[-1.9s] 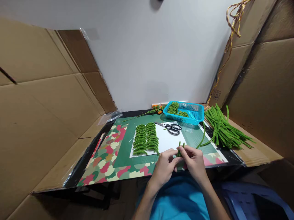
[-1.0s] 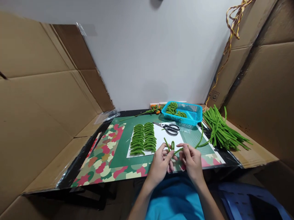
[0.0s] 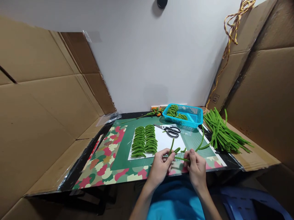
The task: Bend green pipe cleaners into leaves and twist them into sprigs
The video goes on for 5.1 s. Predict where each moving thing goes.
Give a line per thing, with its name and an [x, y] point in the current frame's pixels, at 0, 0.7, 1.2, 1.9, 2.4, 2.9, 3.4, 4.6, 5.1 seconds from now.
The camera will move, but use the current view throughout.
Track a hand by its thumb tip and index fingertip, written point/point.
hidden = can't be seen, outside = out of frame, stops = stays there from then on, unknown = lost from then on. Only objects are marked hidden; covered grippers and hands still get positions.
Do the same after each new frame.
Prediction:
left hand: [176, 152]/[175, 157] [173, 149]/[171, 150] [183, 158]/[180, 156] [177, 153]/[179, 160] [178, 152]/[178, 162] [176, 152]/[176, 159] [172, 149]/[172, 152] [178, 156]/[177, 160] [177, 158]/[175, 163]
right hand: [190, 150]/[184, 160] [183, 152]/[186, 151] [183, 149]/[185, 148] [181, 154]/[180, 151] [180, 155]/[181, 147] [180, 155]/[181, 146] [178, 155]/[178, 152] [179, 155]/[175, 152] [179, 158]/[175, 156]

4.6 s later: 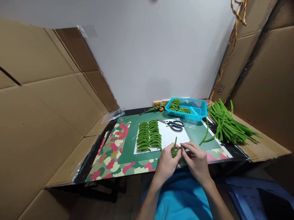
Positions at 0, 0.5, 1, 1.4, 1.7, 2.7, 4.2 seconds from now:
right hand: [182, 148]/[178, 145] [182, 151]/[179, 149] [186, 149]/[181, 139] [188, 148]/[180, 141] [184, 149]/[179, 146] [183, 151]/[180, 150] [182, 150]/[181, 150]

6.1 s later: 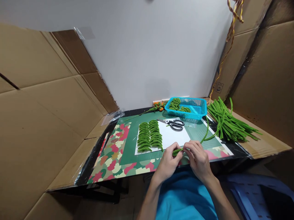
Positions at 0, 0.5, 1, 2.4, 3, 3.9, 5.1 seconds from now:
left hand: [184, 151]/[181, 154] [183, 148]/[181, 153] [181, 151]/[178, 156] [182, 148]/[182, 150] [181, 147]/[180, 149] [182, 150]/[183, 153] [175, 148]/[178, 146]
right hand: [187, 148]/[182, 149] [187, 149]/[183, 149] [187, 150]/[180, 153] [180, 147]/[186, 155] [184, 152]/[177, 145] [183, 152]/[181, 150] [174, 143]/[185, 151]

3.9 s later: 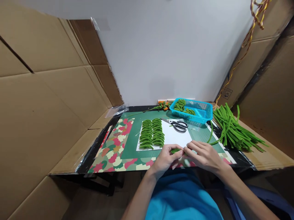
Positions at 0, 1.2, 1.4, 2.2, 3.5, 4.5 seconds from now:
left hand: [187, 151]/[185, 155] [179, 149]/[182, 147] [182, 146]/[182, 157] [185, 145]/[185, 155] [183, 151]/[186, 148] [186, 143]/[186, 148]
right hand: [186, 153]/[184, 151] [179, 143]/[188, 152] [183, 148]/[187, 156] [186, 147]/[189, 155] [182, 143]/[192, 153] [186, 142]/[187, 150]

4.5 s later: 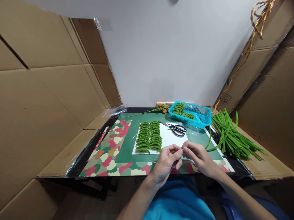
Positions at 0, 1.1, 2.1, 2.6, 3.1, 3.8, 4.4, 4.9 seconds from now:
left hand: [184, 149]/[184, 155] [188, 152]/[185, 160] [185, 151]/[183, 161] [184, 152]/[184, 164] [186, 154]/[182, 164] [182, 150]/[179, 161] [183, 152]/[181, 164] [183, 151]/[182, 163]
right hand: [184, 148]/[185, 156] [188, 153]/[188, 160] [182, 145]/[177, 144] [183, 146]/[181, 140] [185, 147]/[183, 139] [184, 149]/[183, 139] [187, 149]/[185, 140] [188, 146]/[185, 141]

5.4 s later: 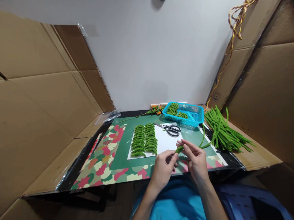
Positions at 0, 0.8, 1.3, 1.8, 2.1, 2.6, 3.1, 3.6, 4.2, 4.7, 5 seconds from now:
green pipe cleaner bent into a leaf: [179, 149] [174, 152] [173, 152] [176, 155] [178, 156] [178, 157] [175, 155] [175, 153] [178, 154] stops
left hand: [179, 153]/[181, 159] [173, 150]/[169, 159] [174, 151]/[173, 152] [175, 152]/[175, 150] [179, 154]/[179, 155] [179, 156]/[182, 157] [176, 153]/[177, 155] [177, 154]/[176, 148] [178, 155]/[178, 155] [179, 156]/[179, 155] [179, 157]/[180, 156]
right hand: [183, 145]/[181, 140] [188, 148]/[187, 151] [191, 155]/[187, 154] [188, 159]/[182, 157] [185, 158]/[182, 159] [180, 157]/[181, 160] [177, 159]/[179, 157] [178, 155]/[178, 157] [180, 156]/[180, 156] stops

